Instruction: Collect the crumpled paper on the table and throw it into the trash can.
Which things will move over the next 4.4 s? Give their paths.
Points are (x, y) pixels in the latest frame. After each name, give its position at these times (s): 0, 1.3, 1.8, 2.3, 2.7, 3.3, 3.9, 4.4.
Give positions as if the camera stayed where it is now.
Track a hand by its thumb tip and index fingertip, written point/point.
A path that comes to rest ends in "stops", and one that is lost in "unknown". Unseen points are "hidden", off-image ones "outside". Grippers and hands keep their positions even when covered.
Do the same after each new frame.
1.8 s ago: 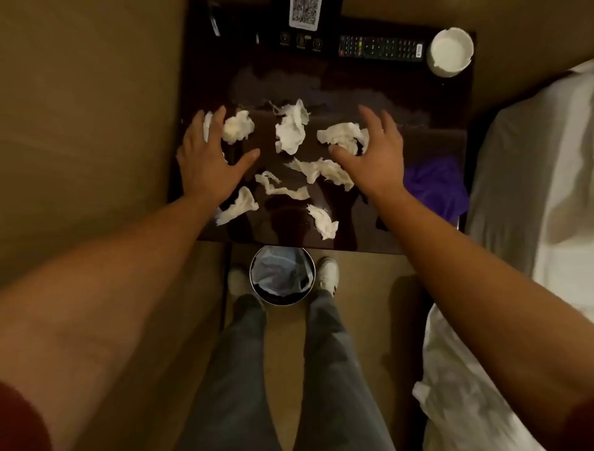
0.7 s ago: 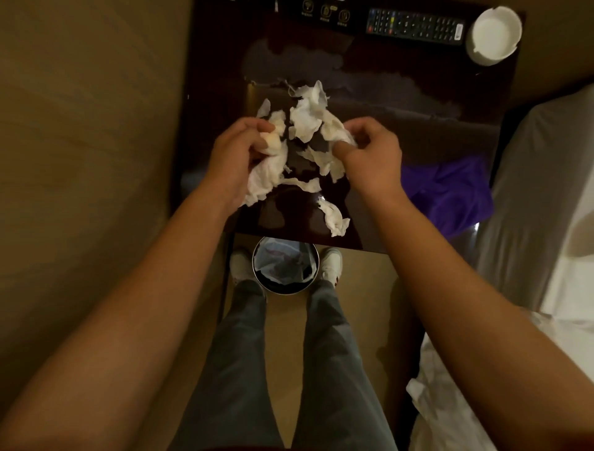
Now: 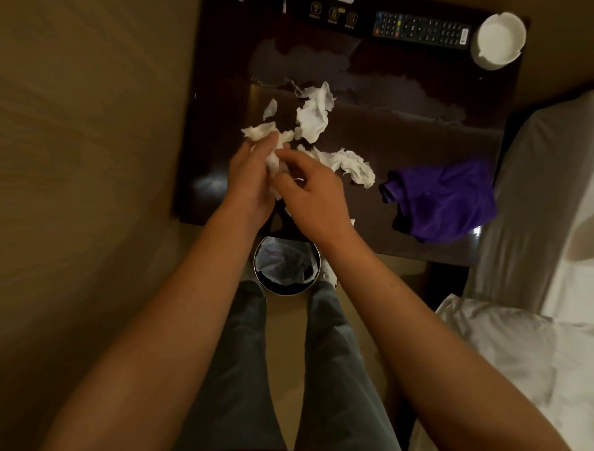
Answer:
crumpled white tissue wad: (270, 144) (249, 177) (238, 193) (251, 188) (256, 187) (275, 177) (307, 195) (307, 213)
crumpled white tissue: (355, 167) (355, 167) (355, 167) (349, 164) (344, 162) (338, 199) hidden hidden
left hand: (277, 141)/(277, 136) (250, 152)/(255, 154) (230, 172)/(233, 170) (264, 186)/(247, 172) (262, 192)/(254, 183) (279, 185)/(279, 162) (300, 207)/(298, 179) (303, 221)/(302, 208)
right hand: (277, 171)/(275, 151) (247, 170)/(247, 164) (264, 126)/(272, 96) (320, 138)/(319, 136) (339, 175)/(357, 147) (329, 202)/(339, 190) (321, 214)/(324, 187) (324, 219)/(324, 206)

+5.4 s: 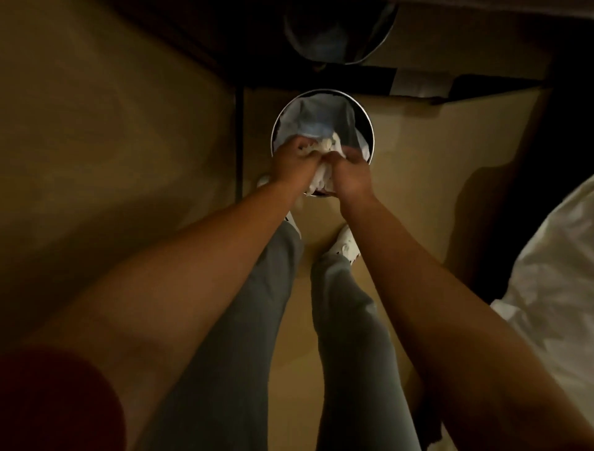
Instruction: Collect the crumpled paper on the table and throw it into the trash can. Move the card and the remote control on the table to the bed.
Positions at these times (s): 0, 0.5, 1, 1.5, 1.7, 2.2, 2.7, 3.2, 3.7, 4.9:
crumpled white tissue wad: (324, 156) (319, 142) stops
left hand: (316, 154)/(313, 146) (312, 135)/(306, 130) (314, 141)/(308, 134) (356, 101)/(360, 90) outside unknown
right hand: (327, 158)/(328, 151) (328, 140)/(334, 138) (338, 151)/(343, 146) (403, 128)/(408, 101) (483, 55)/(491, 10) unknown

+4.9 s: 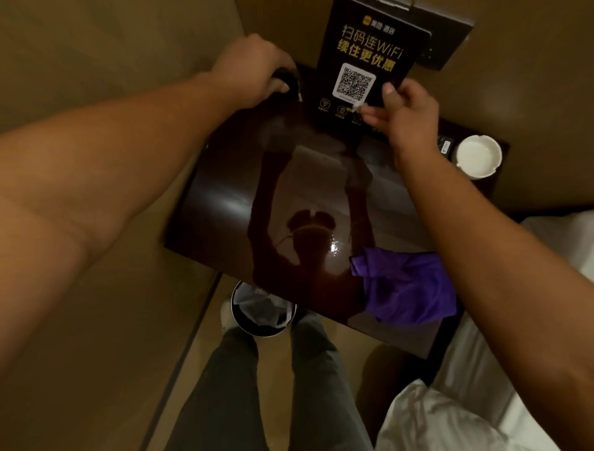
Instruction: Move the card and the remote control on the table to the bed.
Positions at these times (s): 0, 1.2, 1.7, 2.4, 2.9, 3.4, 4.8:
black WiFi QR code card: (362, 70) (487, 325) outside outside outside outside outside
small clear acrylic card stand: (288, 84) (393, 286) (482, 435) outside outside outside outside
left hand: (283, 85)/(288, 66) (387, 300)/(410, 283) outside/(508, 449) outside outside outside outside
right hand: (389, 92)/(385, 93) (506, 398)/(498, 380) outside outside outside outside outside

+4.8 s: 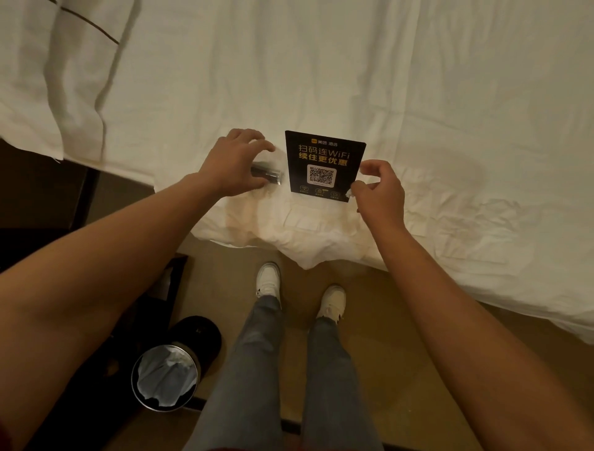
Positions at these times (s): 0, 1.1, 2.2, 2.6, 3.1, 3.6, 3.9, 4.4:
left hand: (265, 182)/(269, 150) (177, 222)/(140, 187) outside outside outside outside outside outside
right hand: (355, 184)/(361, 166) (285, 211)/(285, 175) outside outside outside outside outside outside

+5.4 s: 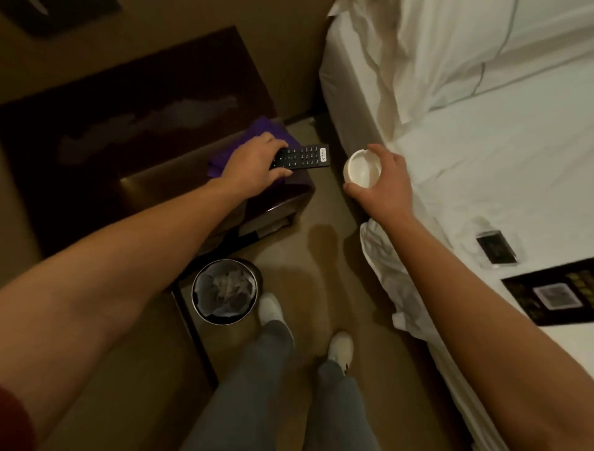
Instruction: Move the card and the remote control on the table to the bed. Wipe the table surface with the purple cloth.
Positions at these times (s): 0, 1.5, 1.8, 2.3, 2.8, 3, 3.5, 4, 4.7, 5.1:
black remote control: (297, 157) (579, 380) (573, 382) (553, 372) (543, 367) (543, 367) (548, 369) (550, 355) stops
white round ashtray: (364, 170) outside outside outside (593, 421) stops
left hand: (289, 172)/(284, 146) (591, 401)/outside (585, 393)/outside (569, 381)/(574, 364) (559, 376)/(565, 359) (559, 376)/(565, 360) (569, 382)/(579, 367) outside (511, 306)/(506, 274) (359, 243)/(352, 210)
right hand: (346, 187)/(369, 149) outside outside (583, 420)/outside (573, 415)/outside (571, 414)/outside (581, 415)/outside outside (552, 337)/(588, 308) (409, 265)/(435, 232)

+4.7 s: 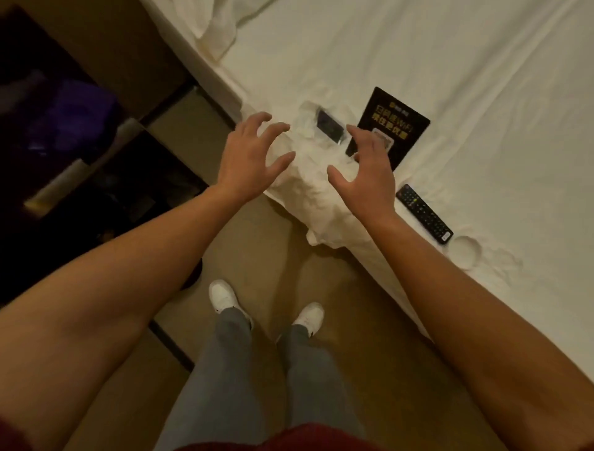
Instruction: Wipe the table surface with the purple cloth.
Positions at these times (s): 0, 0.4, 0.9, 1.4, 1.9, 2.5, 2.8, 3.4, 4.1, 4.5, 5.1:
purple cloth: (72, 118) (72, 118) (72, 118) (81, 111) (37, 111) outside outside outside (9, 30) (33, 64) (39, 68)
left hand: (292, 153)/(284, 128) (146, 147)/(132, 121) (37, 126)/(18, 110) (41, 110)/(34, 115) (4, 95)/(3, 92) outside outside outside outside outside outside
right hand: (329, 166)/(350, 127) (192, 150)/(206, 112) (86, 119)/(100, 83) (80, 104)/(110, 107) (38, 90)/(54, 97) outside outside outside outside/(1, 9) (15, 78)/(10, 67) (23, 86)/(21, 62)

